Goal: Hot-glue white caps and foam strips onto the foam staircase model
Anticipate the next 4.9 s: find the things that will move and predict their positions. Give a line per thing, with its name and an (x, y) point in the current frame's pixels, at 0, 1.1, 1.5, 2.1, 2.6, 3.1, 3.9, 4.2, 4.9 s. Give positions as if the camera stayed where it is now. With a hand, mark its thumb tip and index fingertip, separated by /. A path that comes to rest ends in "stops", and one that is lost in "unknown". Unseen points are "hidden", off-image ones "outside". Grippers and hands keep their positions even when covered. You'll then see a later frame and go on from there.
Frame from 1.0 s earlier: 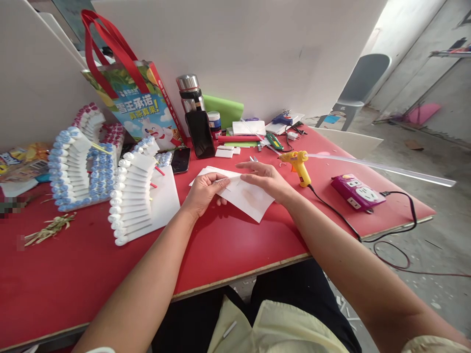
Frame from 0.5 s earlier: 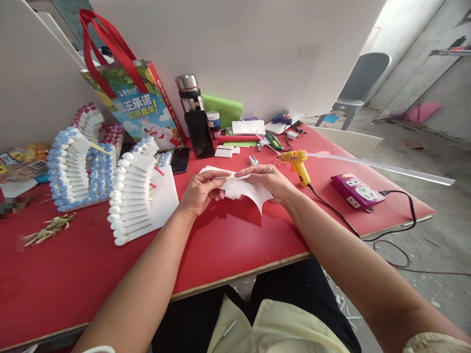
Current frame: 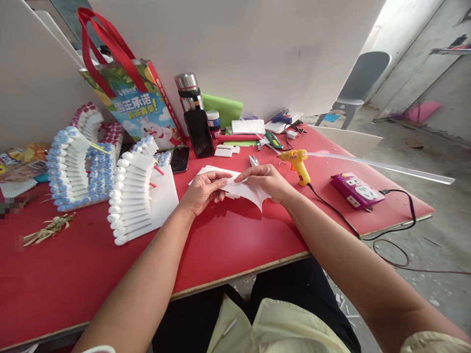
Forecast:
white tissue paper sheet: (248, 191) (243, 192) (249, 204) (253, 195) (259, 195) (259, 196) (256, 191) (255, 197) (257, 195)
left hand: (231, 180)/(232, 177) (228, 180)/(230, 182) (229, 185)/(231, 183) (238, 187)/(235, 185) (239, 185)/(239, 187) (236, 179)/(235, 181) (226, 178)/(230, 180) (228, 179)/(231, 181) (225, 172)/(229, 173)
right hand: (247, 182)/(237, 182) (242, 189)/(230, 186) (246, 161)/(237, 179) (233, 186)/(241, 192) (238, 182)/(241, 186) (237, 181)/(242, 186) (230, 180)/(234, 181) (231, 181)/(237, 182) (235, 174)/(241, 176)

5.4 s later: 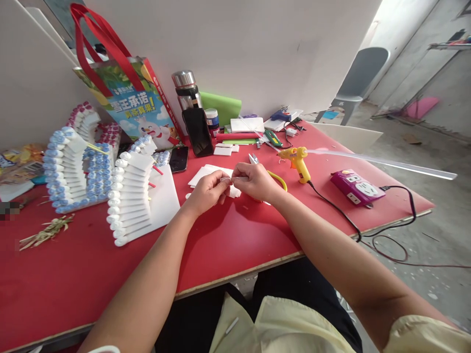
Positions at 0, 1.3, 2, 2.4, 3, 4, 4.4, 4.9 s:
white tissue paper sheet: (231, 181) (255, 195) (252, 199) (248, 190) (250, 192) (251, 193) (256, 202) (244, 200)
left hand: (233, 179)/(230, 187) (226, 179)/(235, 170) (231, 173)/(237, 173) (228, 172)/(233, 171) (229, 174)/(233, 171) (230, 176)/(236, 176) (233, 177)/(236, 178) (229, 176)/(232, 177)
right hand: (236, 181)/(238, 184) (231, 172)/(238, 176) (234, 175)/(234, 179) (231, 162)/(235, 174) (228, 172)/(236, 175) (231, 173)/(239, 175) (234, 179)/(237, 180) (231, 178)/(234, 182)

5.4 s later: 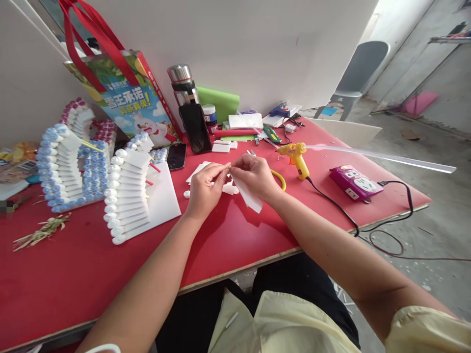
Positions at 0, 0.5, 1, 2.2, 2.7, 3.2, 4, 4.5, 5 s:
white tissue paper sheet: (247, 194) (252, 199) (247, 191) (245, 198) (252, 193) (228, 171) (247, 185) (249, 195) (243, 185)
left hand: (229, 171)/(235, 167) (229, 172)/(233, 172) (228, 169)/(229, 166) (226, 169)/(230, 165) (229, 170)/(229, 167) (228, 169)/(231, 169) (228, 168)/(227, 168) (229, 169)/(227, 169) (234, 179)/(230, 172)

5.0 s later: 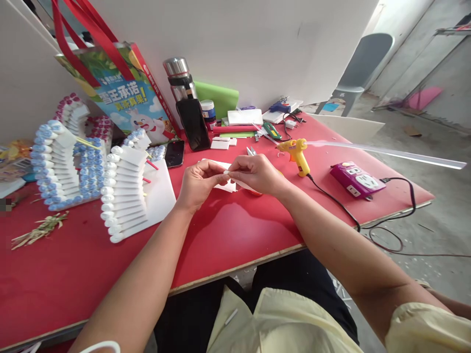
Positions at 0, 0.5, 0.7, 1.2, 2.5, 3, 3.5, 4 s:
white tissue paper sheet: (241, 182) (242, 184) (241, 181) (229, 172) (224, 168) (226, 172) (242, 179) (238, 179)
left hand: (233, 177)/(228, 169) (229, 168)/(233, 165) (229, 167)/(231, 164) (227, 167)/(225, 166) (230, 171)/(224, 170) (233, 174)/(232, 170) (228, 173)/(228, 168) (228, 172)/(227, 168)
right hand: (230, 175)/(232, 178) (230, 169)/(233, 173) (228, 168)/(235, 170) (226, 167)/(232, 171) (231, 170)/(232, 175) (232, 173)/(233, 176) (233, 149)/(229, 172) (226, 171)/(228, 179)

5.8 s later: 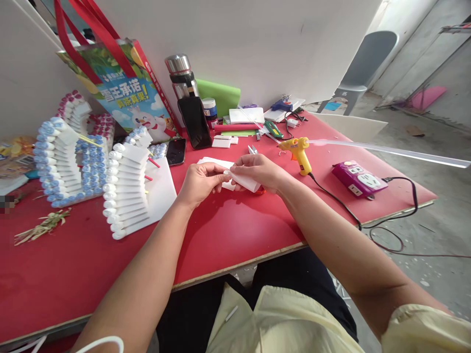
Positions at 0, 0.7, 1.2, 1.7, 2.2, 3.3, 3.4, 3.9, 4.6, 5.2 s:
white tissue paper sheet: (244, 181) (229, 170) (227, 173) (237, 177) (243, 178) (225, 169) (236, 181) (239, 182) (233, 176) (240, 174)
left hand: (235, 176)/(231, 174) (232, 173)/(228, 171) (235, 178)/(226, 175) (229, 169)/(226, 168) (231, 174)/(230, 170) (232, 172)/(227, 168) (232, 172)/(226, 168) (237, 175)/(229, 173) (232, 168)/(230, 167) (228, 165)/(227, 161)
right hand: (228, 168)/(236, 171) (232, 171)/(234, 174) (232, 173)/(230, 176) (228, 167)/(233, 170) (228, 168)/(236, 171) (230, 169)/(231, 172) (229, 169)/(230, 173) (231, 171)/(229, 173) (231, 166)/(231, 170) (231, 159)/(226, 171)

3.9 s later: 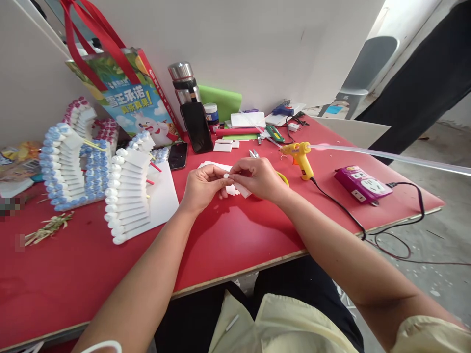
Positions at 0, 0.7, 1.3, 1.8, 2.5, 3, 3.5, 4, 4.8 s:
white tissue paper sheet: (241, 187) (234, 181) (241, 179) (235, 176) (227, 169) (225, 171) (225, 174) (224, 175) (234, 173)
left hand: (238, 181)/(230, 178) (233, 174)/(231, 172) (229, 171)/(229, 167) (229, 170)/(230, 168) (229, 170)/(229, 168) (229, 173)/(227, 172) (233, 177)/(231, 171) (234, 178)/(224, 175) (228, 176)/(220, 175)
right hand: (232, 176)/(231, 178) (233, 171)/(232, 175) (233, 164)/(228, 176) (224, 175)/(230, 168) (232, 170)/(233, 174) (231, 171)/(231, 174) (231, 174)/(231, 177) (228, 173)/(232, 176) (234, 162)/(235, 171)

